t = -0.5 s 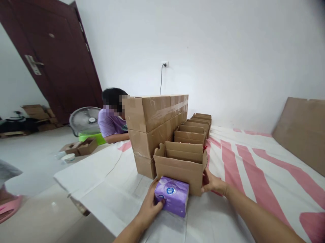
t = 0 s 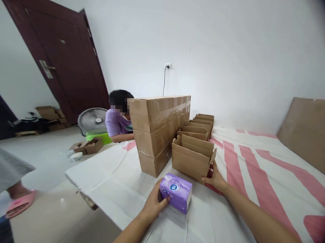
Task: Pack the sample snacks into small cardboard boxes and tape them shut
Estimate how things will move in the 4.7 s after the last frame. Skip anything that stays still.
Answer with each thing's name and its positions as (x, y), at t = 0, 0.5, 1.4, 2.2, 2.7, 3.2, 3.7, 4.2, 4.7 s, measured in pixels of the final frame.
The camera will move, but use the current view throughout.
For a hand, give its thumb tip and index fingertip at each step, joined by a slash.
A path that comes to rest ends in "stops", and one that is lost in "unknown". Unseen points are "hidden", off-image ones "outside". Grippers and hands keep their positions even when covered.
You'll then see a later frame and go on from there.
purple tissue pack: (176, 192) (177, 190) (177, 169) (175, 168) (175, 168) (176, 167) (177, 170) stops
open cardboard box: (193, 158) (183, 159) (185, 153) stops
small taped cardboard box: hidden hidden hidden (121, 160) (121, 160) (121, 160) (115, 163) (126, 165) (121, 163)
left hand: (170, 196)/(168, 178) (170, 197)/(170, 186) (189, 185)/(193, 180) (187, 183)/(190, 182) (188, 183)/(189, 182) (187, 184)/(193, 175) (142, 168)/(141, 158) (130, 165)/(130, 158) (134, 164)/(129, 161)
right hand: (202, 178)/(213, 157) (198, 183)/(203, 160) (199, 179)/(201, 166) (210, 152)/(210, 146) (203, 138)/(205, 138) (213, 156)/(215, 150) (213, 185)/(211, 180) stops

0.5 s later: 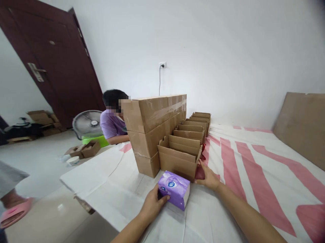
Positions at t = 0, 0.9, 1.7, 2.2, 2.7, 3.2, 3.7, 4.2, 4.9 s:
purple tissue pack: (174, 189) (173, 168) stops
open cardboard box: (180, 157) (181, 151) stops
small taped cardboard box: hidden hidden (116, 162) (116, 162) (116, 162) (110, 165) (122, 166) (116, 165) (114, 169)
left hand: (168, 196)/(167, 185) (186, 183)/(190, 178) (185, 181)/(187, 180) (185, 181)/(187, 180) (184, 182)/(190, 173) (138, 169)/(136, 159) (125, 167)/(126, 160) (129, 165)/(125, 163) (109, 170)/(115, 165)
right hand: (195, 181)/(199, 158) (196, 176)/(198, 163) (207, 150)/(206, 144) (199, 136)/(201, 136) (209, 153)/(211, 147) (210, 182)/(208, 176) stops

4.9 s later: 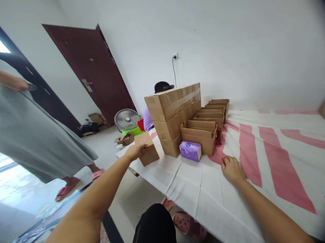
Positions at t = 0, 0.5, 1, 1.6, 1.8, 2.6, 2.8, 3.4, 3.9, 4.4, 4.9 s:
small taped cardboard box: (146, 149) (144, 147) (147, 154) (145, 184) (168, 189) (205, 183) (204, 184) (203, 190) (202, 187) (202, 187) (202, 190)
green utility knife: hidden hidden outside outside outside outside outside (202, 161) (221, 165) (209, 163) (195, 161)
left hand: (143, 149)/(147, 146) (154, 145)/(144, 141) (141, 158)/(139, 151) (126, 198)/(134, 179) (146, 202)/(158, 181) (184, 181)/(189, 172) (185, 182)/(191, 174) (188, 173)/(194, 155) stops
right hand: (224, 163)/(223, 159) (224, 163)/(223, 160) (224, 163)/(223, 160) (221, 162)/(221, 156) (219, 164)/(221, 157) outside/(295, 228) outside/(302, 227) (203, 162)/(194, 158) (219, 170)/(210, 166) (220, 168)/(208, 162) (201, 167)/(192, 159)

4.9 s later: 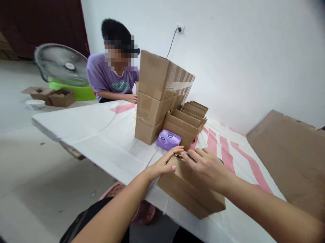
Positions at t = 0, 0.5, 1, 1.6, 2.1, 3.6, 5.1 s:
green utility knife: (198, 159) (241, 172) (243, 208) (244, 222) stops
right hand: (192, 163)/(184, 153) (219, 178)/(213, 176) (250, 209)/(234, 199) (216, 167)/(213, 164) (195, 165)/(192, 171) (219, 172)/(215, 173) (241, 226)/(240, 231)

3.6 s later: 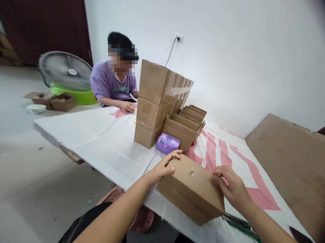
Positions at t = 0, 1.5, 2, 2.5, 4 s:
left hand: (176, 170)/(180, 159) (177, 169)/(181, 158) (178, 167)/(177, 154) (178, 167)/(181, 172) (182, 182)/(179, 180)
right hand: (217, 174)/(213, 176) (239, 229)/(238, 234) unknown

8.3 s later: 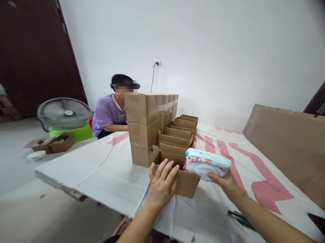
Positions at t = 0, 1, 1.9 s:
small taped cardboard box: (178, 174) (188, 178) (188, 178)
light blue wet wipes pack: (207, 165) (206, 145) (214, 198)
left hand: (178, 176)/(179, 167) (205, 146)/(203, 138) (214, 230)/(198, 176)
right hand: (209, 172)/(209, 158) (211, 144)/(207, 139) (221, 213)/(213, 190)

